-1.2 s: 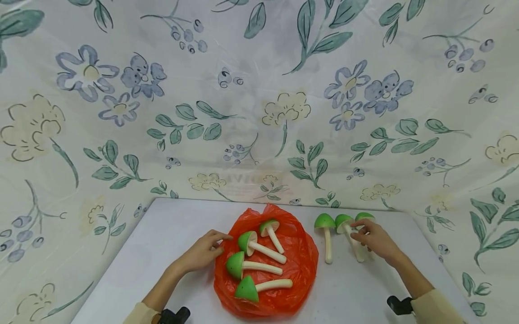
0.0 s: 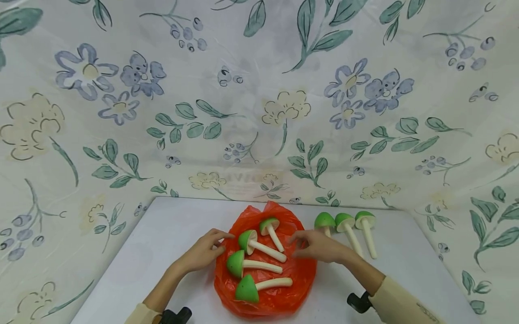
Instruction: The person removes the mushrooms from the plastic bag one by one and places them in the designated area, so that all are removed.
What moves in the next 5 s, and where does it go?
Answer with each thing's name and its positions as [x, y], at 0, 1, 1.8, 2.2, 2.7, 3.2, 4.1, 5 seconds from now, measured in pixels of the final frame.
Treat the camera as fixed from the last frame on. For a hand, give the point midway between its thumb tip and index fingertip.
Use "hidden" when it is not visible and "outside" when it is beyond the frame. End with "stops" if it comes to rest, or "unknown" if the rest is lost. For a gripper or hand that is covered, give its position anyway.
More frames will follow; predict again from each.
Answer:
green-capped toy mushroom: [261, 285] [261, 285] [261, 285] [261, 285] [260, 285] [261, 281] [269, 267] [289, 256]
right hand: [277, 249] [263, 265] [256, 276] [259, 280] [260, 281] [260, 277] [267, 266] [286, 257]

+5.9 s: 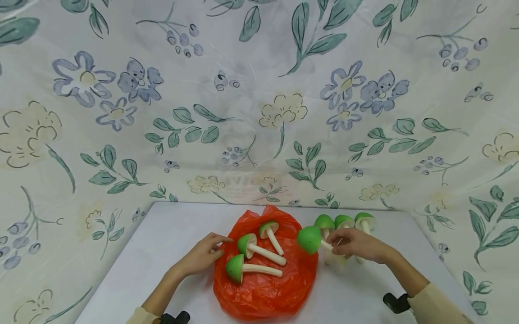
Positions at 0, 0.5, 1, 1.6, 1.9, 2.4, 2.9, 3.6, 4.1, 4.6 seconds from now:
green-capped toy mushroom: [323, 245] [337, 242] [348, 240] [361, 235] [366, 231] [373, 229] [386, 227] [395, 231] [391, 232] [391, 233]
right hand: [316, 246] [329, 244] [338, 243] [352, 239] [354, 237] [362, 234] [372, 234] [383, 238] stops

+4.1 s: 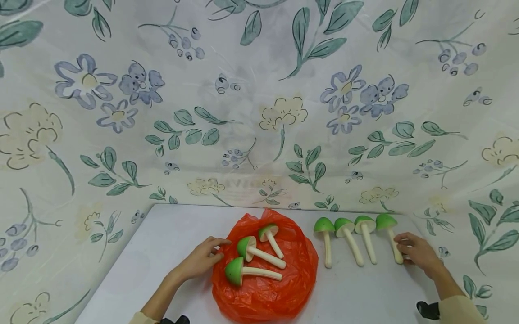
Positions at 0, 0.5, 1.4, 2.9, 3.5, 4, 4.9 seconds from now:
right hand: [381, 241] [380, 241] [380, 247] [377, 242] [342, 230] [308, 237] [277, 247]

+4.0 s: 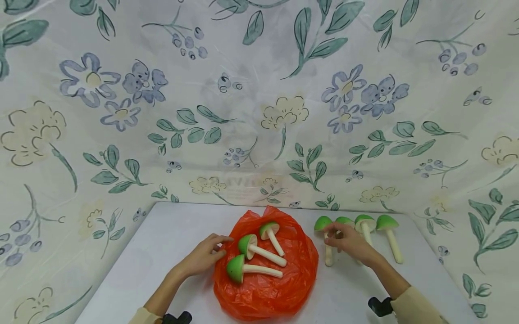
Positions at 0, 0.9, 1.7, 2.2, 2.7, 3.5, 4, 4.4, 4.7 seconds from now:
green-capped toy mushroom: [259, 251] [259, 251] [259, 251] [259, 251] [260, 253] [261, 255] [264, 250] [272, 245] [279, 240]
right hand: [309, 236] [278, 245] [260, 249] [256, 253] [254, 257] [257, 257] [259, 254] [267, 250] [274, 246]

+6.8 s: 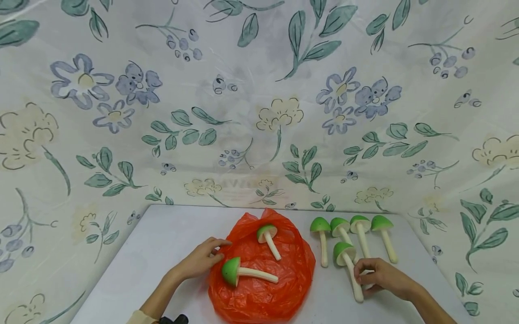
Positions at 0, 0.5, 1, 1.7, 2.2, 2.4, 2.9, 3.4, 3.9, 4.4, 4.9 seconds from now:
right hand: [341, 276] [339, 275] [338, 274] [337, 272] [334, 267] [330, 266] [306, 259] [277, 249] [261, 242] [256, 247] [260, 250]

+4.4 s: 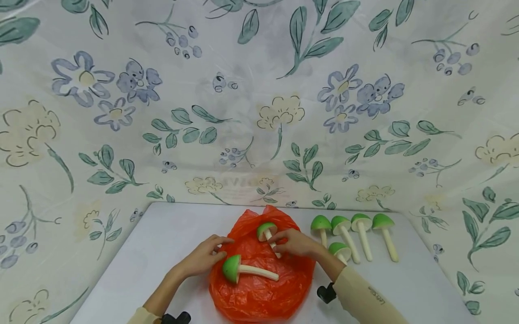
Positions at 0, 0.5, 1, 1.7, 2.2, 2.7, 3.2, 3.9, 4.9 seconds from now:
green-capped toy mushroom: [269, 238] [270, 241] [270, 243] [270, 245] [271, 249] [279, 249] [292, 247] [312, 242] [351, 255]
right hand: [257, 245] [261, 248] [262, 250] [262, 251] [265, 255] [272, 257] [286, 255] [305, 250] [345, 263]

